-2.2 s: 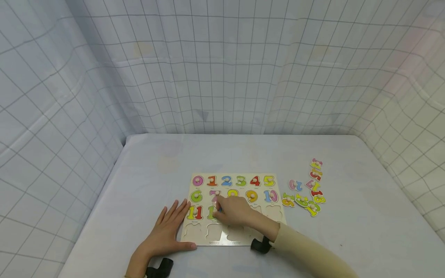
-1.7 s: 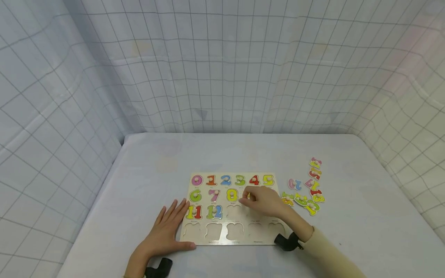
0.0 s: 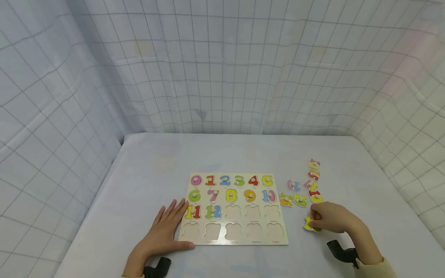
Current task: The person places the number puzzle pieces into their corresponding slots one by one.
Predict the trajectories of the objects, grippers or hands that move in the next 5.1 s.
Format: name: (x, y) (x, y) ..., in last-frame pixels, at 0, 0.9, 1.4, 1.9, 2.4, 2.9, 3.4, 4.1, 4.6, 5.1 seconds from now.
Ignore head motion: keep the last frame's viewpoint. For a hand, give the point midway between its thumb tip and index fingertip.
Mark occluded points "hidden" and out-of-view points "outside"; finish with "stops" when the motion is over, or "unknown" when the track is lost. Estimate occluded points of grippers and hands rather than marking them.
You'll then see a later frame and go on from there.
yellow and green number 13 piece: (312, 224) (234, 212) stops
pink and yellow number 14 piece: (314, 164) (314, 164) (314, 164) (314, 164) (314, 164) (314, 164) (314, 164) (313, 165) (313, 160) (281, 172)
right hand: (302, 223) (227, 212) (225, 212) (226, 212) (227, 212) (240, 199) (309, 157) (308, 164) (306, 161) (275, 174)

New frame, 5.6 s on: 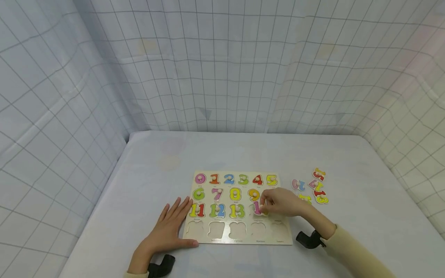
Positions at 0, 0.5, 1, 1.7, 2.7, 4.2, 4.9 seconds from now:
orange and red number 15 piece: (319, 174) (319, 174) (319, 174) (319, 174) (318, 175) (290, 186) (276, 211)
right hand: (254, 208) (250, 212) (250, 211) (250, 211) (313, 174) (283, 184) (270, 211)

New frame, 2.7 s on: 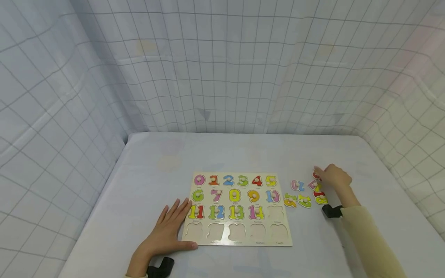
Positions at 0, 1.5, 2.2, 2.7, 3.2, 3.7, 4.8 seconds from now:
orange and red number 15 piece: (318, 175) (289, 187) (276, 212) stops
right hand: (312, 174) (283, 185) (270, 212) (266, 214) (265, 212) (287, 179) (295, 193)

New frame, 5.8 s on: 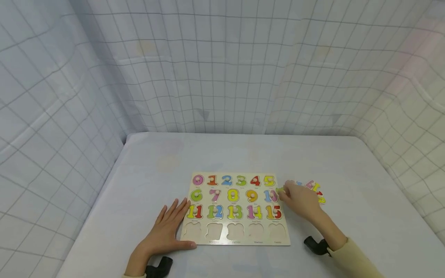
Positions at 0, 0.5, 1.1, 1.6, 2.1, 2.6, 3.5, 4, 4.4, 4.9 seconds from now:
green and orange number 16 piece: (282, 193) (214, 228) (193, 231) stops
yellow and pink number 17 piece: (314, 185) (314, 185) (314, 185) (314, 185) (314, 185) (314, 185) (313, 185) (313, 185) (314, 183) (302, 177)
right hand: (274, 197) (211, 226) (187, 232) (184, 232) (186, 232) (185, 232) (286, 182) (304, 188) (303, 185) (292, 179)

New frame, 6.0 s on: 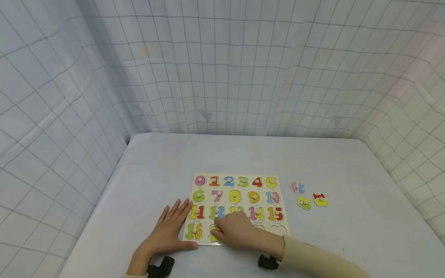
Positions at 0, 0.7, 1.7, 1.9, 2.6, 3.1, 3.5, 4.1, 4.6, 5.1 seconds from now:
red and yellow number 18 piece: (320, 200) (320, 200) (320, 200) (320, 200) (319, 199) (279, 202) (246, 228) (238, 229) (235, 230) (235, 231)
right hand: (211, 232) (207, 232) (265, 199) (294, 196) (314, 201) (272, 205) (237, 228) (231, 228) (228, 232) (228, 232)

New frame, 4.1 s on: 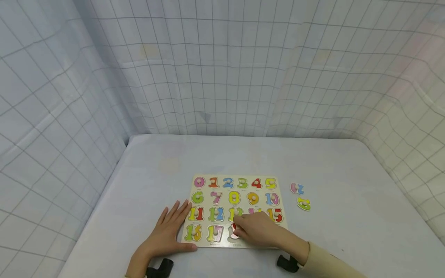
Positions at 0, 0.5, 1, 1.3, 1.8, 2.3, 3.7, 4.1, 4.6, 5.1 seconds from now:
yellow and green number 19 piece: (304, 204) (304, 204) (304, 204) (304, 204) (304, 204) (304, 203) (274, 218) (263, 233) (258, 235) (257, 234)
right hand: (231, 230) (229, 235) (228, 235) (229, 235) (252, 217) (297, 207) (268, 221) (257, 235) (252, 236) (250, 235)

